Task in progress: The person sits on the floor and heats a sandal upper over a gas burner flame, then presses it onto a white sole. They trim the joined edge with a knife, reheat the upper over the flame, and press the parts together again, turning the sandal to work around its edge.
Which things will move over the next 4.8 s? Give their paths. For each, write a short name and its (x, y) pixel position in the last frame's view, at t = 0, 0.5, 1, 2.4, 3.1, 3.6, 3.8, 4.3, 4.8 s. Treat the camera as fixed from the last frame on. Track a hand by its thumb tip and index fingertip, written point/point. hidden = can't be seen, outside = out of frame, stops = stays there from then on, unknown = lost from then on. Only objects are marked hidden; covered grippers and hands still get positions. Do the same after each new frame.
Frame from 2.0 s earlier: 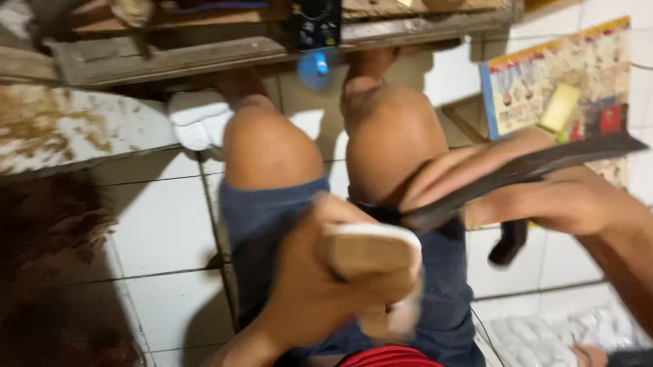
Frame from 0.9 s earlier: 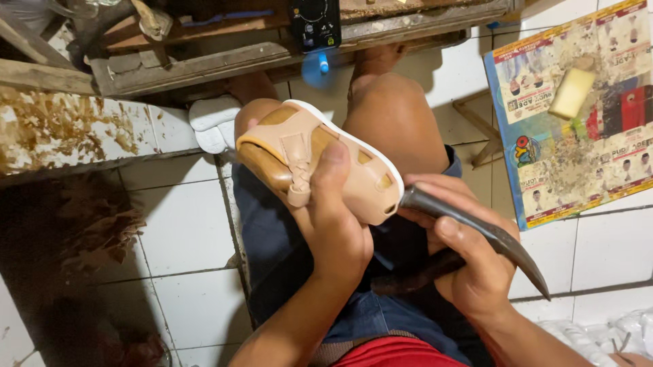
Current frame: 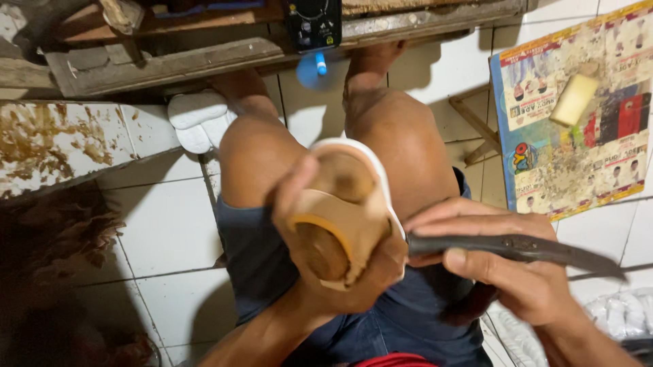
beige sandal with white sole on a last: (342, 214) (346, 241) (342, 233) (354, 245) (360, 251) (415, 267) (422, 263) (424, 257) (410, 311)
dark metal cobbler's hammer: (505, 255) (506, 262) (502, 265) (499, 260) (530, 233) (518, 153) (514, 156) (534, 183) (534, 183)
left hand: (386, 236)/(299, 167) (328, 268)/(316, 163) (335, 240)/(332, 160) (347, 246)/(357, 177) (381, 273)/(384, 200) (459, 352)/(416, 200) (459, 337)/(426, 206) (469, 327)/(421, 178) (445, 364)/(435, 284)
right hand: (451, 254)/(419, 232) (473, 266)/(432, 245) (437, 269)/(413, 244) (438, 263)/(416, 236) (446, 255)/(415, 232) (502, 147)/(518, 127) (500, 146)/(521, 126) (422, 298)/(456, 249) (416, 366)/(410, 240)

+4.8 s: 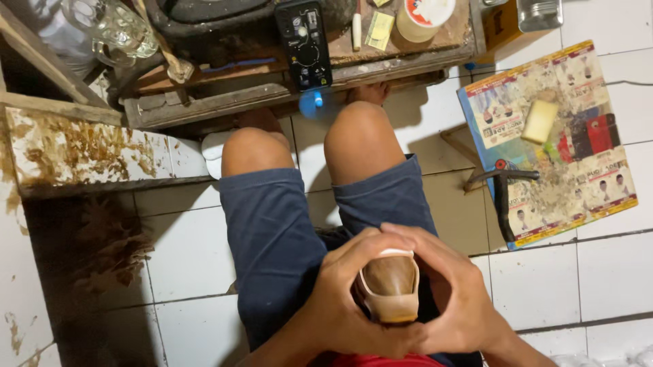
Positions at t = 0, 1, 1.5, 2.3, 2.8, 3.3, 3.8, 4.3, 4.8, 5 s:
beige sandal with white sole on a last: (389, 285) (398, 153) (402, 152) (329, 218) (345, 212) (365, 246) (365, 241) (433, 180) (558, 183) (556, 181)
left hand: (419, 329)/(404, 253) (418, 181)/(415, 118) (411, 186)/(401, 109) (339, 244)/(323, 240) (341, 249)/(308, 173) (374, 262)/(318, 206) (369, 254)/(318, 232) (416, 258)/(350, 174) (387, 220)/(388, 197) (384, 219)/(386, 197)
right hand: (399, 342)/(390, 230) (418, 153)/(411, 93) (403, 166)/(401, 111) (381, 233)/(352, 198) (387, 224)/(356, 194) (387, 307)/(371, 217) (397, 303)/(370, 219) (494, 236)/(460, 192) (589, 180)/(563, 187) (579, 187)/(603, 191)

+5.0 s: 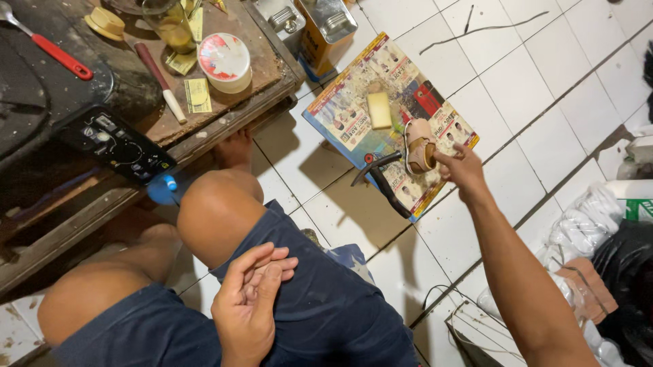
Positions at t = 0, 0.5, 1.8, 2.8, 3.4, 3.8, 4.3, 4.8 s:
beige sandal with white sole on a last: (418, 146) (417, 133) (308, 287) outside outside hidden hidden hidden
beige sandal upper on a last: hidden hidden hidden hidden outside outside (239, 214) (238, 141)
left hand: (275, 270)/(269, 247) (272, 265)/(270, 245) (282, 337)/(275, 247) unknown
right hand: (430, 147)/(449, 140) (433, 136)/(414, 130) (304, 297)/(249, 264) (128, 251)/(116, 255) (110, 252)/(99, 255) (122, 366)/outside (221, 157)/(175, 200) (230, 86)/(184, 115)

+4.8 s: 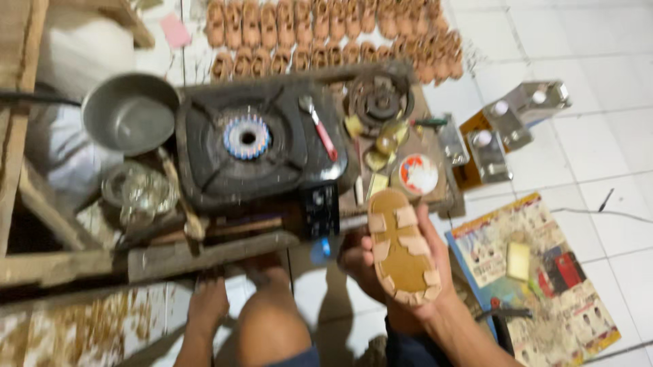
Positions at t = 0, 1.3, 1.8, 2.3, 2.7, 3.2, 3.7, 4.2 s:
beige sandal upper on a last: (401, 248) (353, 201) (333, 205) (329, 210) (353, 203) (292, 154) (224, 99) (198, 79)
white sandal sole: hidden (164, 292) (219, 104) (186, 107) (213, 116) (189, 142) (279, 250) (284, 244)
left hand: (225, 292)/(223, 282) (170, 299)/(160, 272) (243, 112)/(190, 62) (202, 109)/(181, 84) (227, 129)/(180, 94) (194, 129)/(143, 104) (252, 234)/(267, 214) (252, 225)/(271, 206)
right hand: (424, 208)/(379, 215) (377, 171)/(339, 171) (348, 176)/(321, 177) (342, 180)/(313, 181) (372, 174)/(341, 169) (291, 137)/(287, 141) (224, 98)/(232, 87) (185, 80)/(203, 55)

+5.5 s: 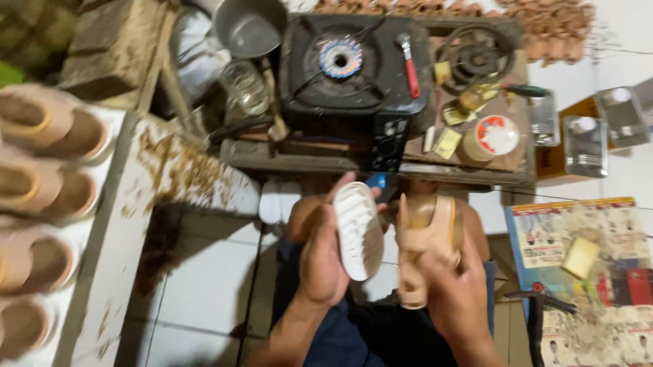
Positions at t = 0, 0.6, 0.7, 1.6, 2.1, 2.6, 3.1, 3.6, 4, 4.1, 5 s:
beige sandal upper on a last: (426, 245) (387, 257) (386, 257) (385, 317) (380, 330) (382, 332) (389, 341) outside outside outside outside
white sandal sole: (358, 230) (363, 225) (363, 225) (363, 275) (357, 287) (356, 293) (365, 308) (391, 334) (424, 342) outside (397, 355)
left hand: (323, 205)/(351, 175) (343, 241)/(359, 205) (344, 240)/(361, 206) (336, 294)/(363, 258) (328, 311)/(357, 273) (332, 316)/(359, 281) (343, 329)/(364, 293) (369, 333)/(391, 316) outside/(416, 333) outside/(425, 345) (369, 361)/(395, 357)
right hand: (424, 251)/(431, 214) (371, 290)/(412, 232) (371, 290)/(409, 232) (356, 342)/(410, 294) (349, 356)/(402, 304) (353, 358)/(403, 305) outside/(406, 309) outside outside/(482, 324) outside/(481, 342) outside/(423, 359)

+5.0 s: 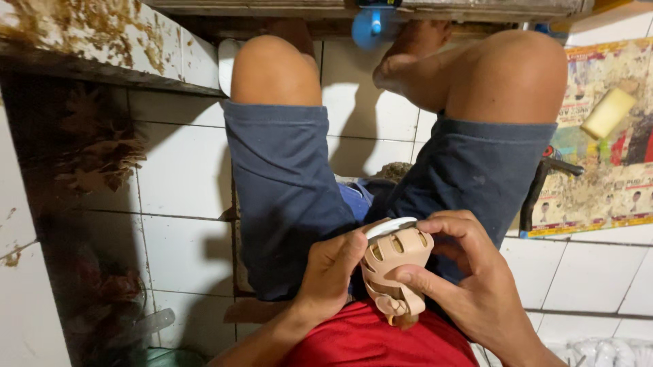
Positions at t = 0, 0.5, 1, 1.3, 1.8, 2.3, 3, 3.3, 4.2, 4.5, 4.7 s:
dark metal cobbler's hammer: (539, 181) (539, 181) (539, 181) (539, 181) (539, 181) (539, 181) (539, 181) (539, 181) (535, 181) (543, 190) (511, 182)
beige sandal upper on a last: (396, 270) (394, 274) (383, 263) (367, 136) (421, 61) (418, 81) (392, 214) (390, 223) (449, 282) (390, 198) (387, 201)
white sandal sole: (390, 227) (386, 235) (386, 210) (404, 152) (421, 90) (416, 108) (422, 182) (416, 189) (451, 226) (424, 191) (422, 196)
left hand: (358, 235)/(387, 229) (357, 244)/(385, 234) (382, 254)/(381, 203) (396, 176)/(370, 91) (435, 107)/(426, 32) (432, 119)/(420, 61) (386, 219)/(394, 145) (396, 238)/(393, 166) (480, 317)/(468, 251) (388, 186)/(395, 136) (388, 189)/(401, 144)
right hand: (406, 273)/(420, 230) (400, 278)/(416, 234) (423, 285)/(383, 225) (382, 229)/(410, 166) (442, 118)/(464, 64) (453, 139)/(452, 106) (439, 210)/(444, 156) (434, 214)/(426, 172) (520, 177)/(544, 151) (527, 166)/(498, 151) (473, 169)/(440, 161)

